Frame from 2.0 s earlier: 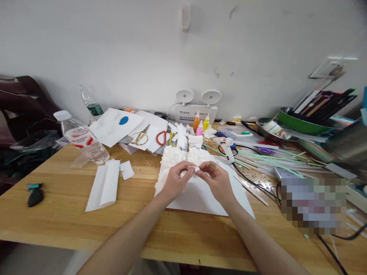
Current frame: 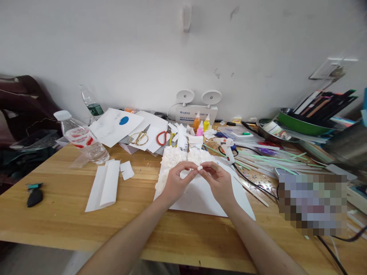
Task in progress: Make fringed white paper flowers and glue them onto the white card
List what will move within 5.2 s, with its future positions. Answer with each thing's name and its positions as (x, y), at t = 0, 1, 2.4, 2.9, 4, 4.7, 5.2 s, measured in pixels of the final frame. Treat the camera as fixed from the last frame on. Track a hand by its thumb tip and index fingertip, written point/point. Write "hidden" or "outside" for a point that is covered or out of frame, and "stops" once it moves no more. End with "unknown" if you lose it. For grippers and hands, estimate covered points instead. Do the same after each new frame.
small white paper piece: (200, 168) (199, 168) (187, 161) stops
white hot glue gun: (228, 149) (228, 149) hidden (230, 162) (220, 166) stops
left hand: (197, 171)/(198, 170) (197, 172)/(197, 168) (188, 163)/(187, 160) stops

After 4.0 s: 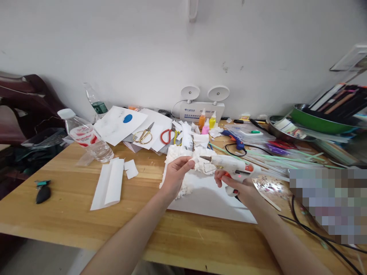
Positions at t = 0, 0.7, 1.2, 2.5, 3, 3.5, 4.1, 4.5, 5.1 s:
white hot glue gun: (229, 167) (229, 168) (229, 167) (230, 167) (229, 167) (230, 166) (230, 166) (229, 167) (242, 158)
right hand: (223, 176)/(220, 180) (221, 176)/(224, 185) (221, 176)/(225, 189) (222, 177)/(228, 189) (221, 178)/(229, 190) (222, 176)/(229, 188) (221, 176)/(222, 183) (221, 176)/(223, 183) (232, 161)/(232, 160)

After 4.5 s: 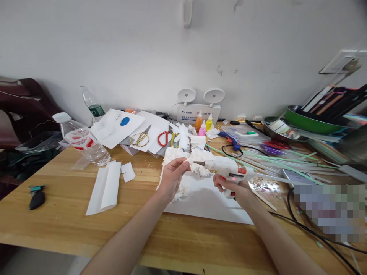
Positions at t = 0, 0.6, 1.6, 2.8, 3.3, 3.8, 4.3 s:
small white paper piece: (189, 160) (187, 160) (172, 152) hidden hidden hidden hidden
white hot glue gun: (225, 168) (237, 159) (235, 150) stops
left hand: (187, 162)/(188, 161) (187, 162)/(187, 162) (171, 155)/(171, 153) (178, 190)/(179, 192) (182, 189)/(180, 191) (182, 185)/(181, 190) (184, 195)/(185, 190)
right hand: (217, 177)/(219, 185) (228, 162)/(228, 162) (232, 153)/(241, 150) (242, 161)/(252, 151) (243, 161)/(250, 152) (243, 162)/(248, 152) (243, 162)/(246, 153)

